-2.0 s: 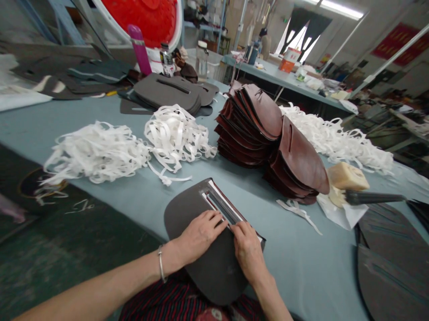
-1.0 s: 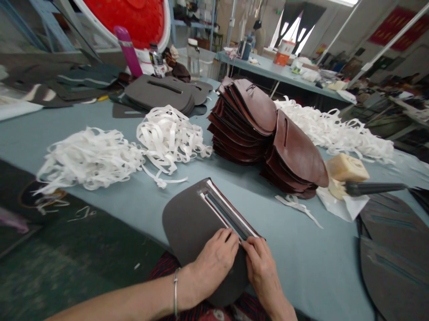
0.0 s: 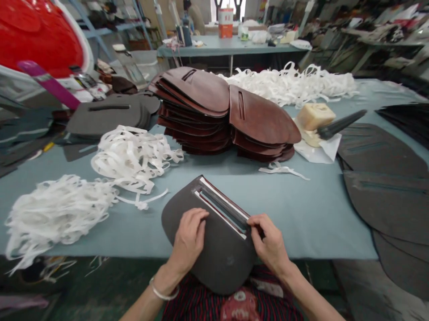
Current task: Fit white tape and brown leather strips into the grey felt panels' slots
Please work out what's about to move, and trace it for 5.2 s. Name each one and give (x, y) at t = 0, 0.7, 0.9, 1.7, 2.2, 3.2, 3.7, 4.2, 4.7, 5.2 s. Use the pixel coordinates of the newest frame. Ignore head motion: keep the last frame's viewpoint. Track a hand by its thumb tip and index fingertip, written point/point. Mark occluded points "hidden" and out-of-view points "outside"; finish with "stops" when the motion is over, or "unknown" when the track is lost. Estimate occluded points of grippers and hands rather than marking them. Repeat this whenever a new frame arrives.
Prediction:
grey felt panel with brown leather backing: (211, 234) (212, 231) (212, 231) (214, 241) (218, 215) (213, 214) (205, 213) stops
white tape strip: (156, 198) (156, 198) (156, 198) (156, 198) (156, 198) (220, 186) (216, 193) (212, 220) (210, 231) (211, 230)
white tape strip: (133, 202) (133, 202) (133, 202) (133, 202) (133, 202) (140, 193) (137, 203) stops
left hand: (203, 223)/(210, 215) (192, 211)/(200, 197) (192, 209)/(200, 195) (211, 239)/(206, 213) (205, 214)/(213, 208) (133, 211)/(140, 193) (182, 209)/(188, 197) (184, 223)/(187, 234) (171, 231)/(172, 235) (169, 228)/(171, 232)
right hand: (254, 226)/(248, 227) (208, 209)/(204, 203) (207, 210)/(203, 204) (239, 248)/(232, 247) (222, 231)/(225, 221) (231, 193)/(233, 193) (226, 207)/(225, 213) (229, 222)/(231, 231) (235, 232)/(239, 237) (236, 230)/(240, 236)

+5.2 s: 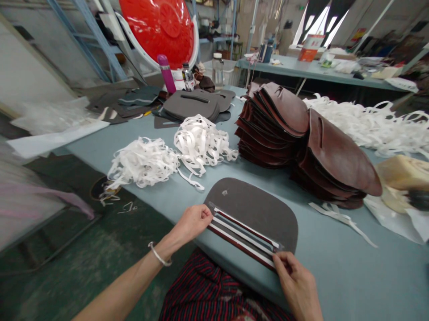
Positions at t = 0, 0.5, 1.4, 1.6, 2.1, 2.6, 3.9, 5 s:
grey felt panel with brown leather backing: (249, 220) (249, 220) (249, 220) (249, 212) (247, 211) (246, 213) (251, 217) (255, 219)
white tape strip: (242, 238) (243, 236) (239, 235) (236, 225) (238, 221) (230, 215) (244, 230) (239, 228)
left hand: (211, 216)/(211, 220) (211, 216)/(211, 217) (221, 242)/(230, 226) (222, 233)/(231, 218) (219, 217)/(223, 207) (216, 215)/(218, 207) (220, 217)/(224, 206) (242, 237)/(243, 215)
right hand: (276, 255)/(274, 263) (275, 253)/(275, 262) (279, 258)/(277, 260) (263, 248)/(256, 237) (260, 230)/(256, 234) (248, 225)/(247, 229) (277, 261)/(268, 257) (254, 262)/(257, 247)

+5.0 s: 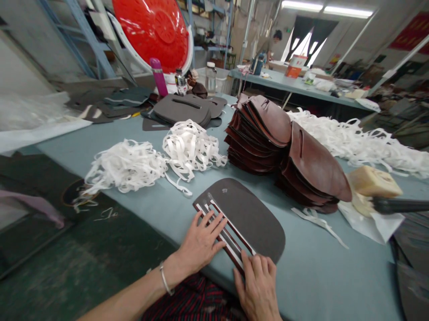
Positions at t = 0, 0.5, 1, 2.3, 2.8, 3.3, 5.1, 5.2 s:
grey felt panel with brown leather backing: (239, 225) (238, 229) (317, 220) outside outside outside hidden hidden
grey felt panel with brown leather backing: (414, 294) (414, 294) (414, 294) hidden (305, 267) (246, 276) (230, 270) (230, 270)
left hand: (227, 244)/(229, 221) (217, 234)/(219, 209) (282, 198)/(272, 207) unknown
right hand: (238, 268)/(241, 252) (235, 284)/(242, 263) outside unknown

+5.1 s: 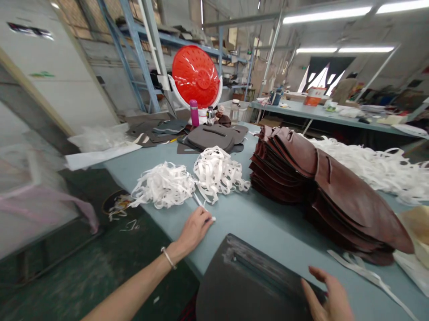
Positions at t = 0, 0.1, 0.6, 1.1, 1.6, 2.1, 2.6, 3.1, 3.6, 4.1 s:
white tape strip: (204, 210) (211, 212) (226, 225) (247, 250) (269, 301) (260, 283) (259, 281) (260, 282) stops
left hand: (214, 223)/(216, 221) (218, 227)/(220, 229) (227, 246)/(228, 246) (236, 251)/(237, 253) (240, 278)/(237, 288) (228, 257)/(224, 262) (221, 258)/(222, 263) (221, 258)/(222, 262) (225, 291)/(235, 266) (233, 297)/(242, 270)

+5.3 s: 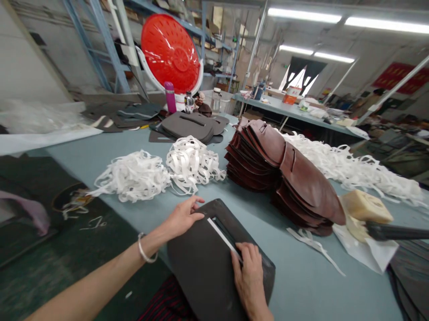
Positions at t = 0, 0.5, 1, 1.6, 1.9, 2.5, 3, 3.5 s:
grey felt panel with brown leather backing: (218, 260) (216, 261) (214, 262) (213, 269) (214, 268) (214, 270) (214, 266) (213, 266)
white tape strip: (223, 236) (219, 231) (236, 256) (227, 242) (222, 237) (224, 243) (227, 248) (226, 250)
left hand: (202, 213)/(204, 201) (204, 227)/(205, 221) (203, 229)/(215, 222) (205, 230)/(216, 223) (207, 233)/(217, 228) (219, 256)/(231, 249) (226, 272)/(237, 262) (234, 288)/(245, 277)
right hand: (235, 253)/(234, 249) (231, 244)/(229, 250) (215, 231)/(210, 226) (244, 272)/(239, 264) (230, 251)/(223, 243) (241, 271)/(234, 261) (247, 280)/(240, 273) (253, 294)/(246, 284)

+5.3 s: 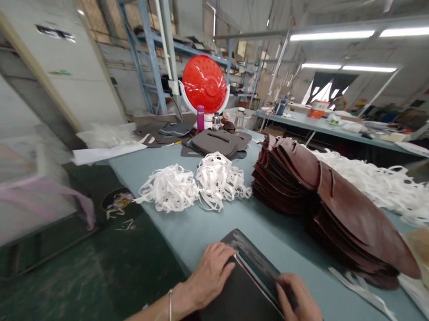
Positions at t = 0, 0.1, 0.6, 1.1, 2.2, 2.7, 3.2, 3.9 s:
grey felt panel with brown leather backing: (241, 285) (235, 274) outside stops
white tape strip: (256, 284) (252, 276) (263, 291) stops
white tape strip: hidden hidden (238, 197) (282, 252) (334, 313) (283, 273) (272, 303) (273, 283)
left hand: (233, 264)/(238, 252) (223, 238)/(229, 231) (218, 191)/(226, 187) (248, 199)/(250, 197) (246, 173)/(245, 171) (281, 264)/(273, 267) (251, 280)/(241, 280) (243, 245)/(239, 250)

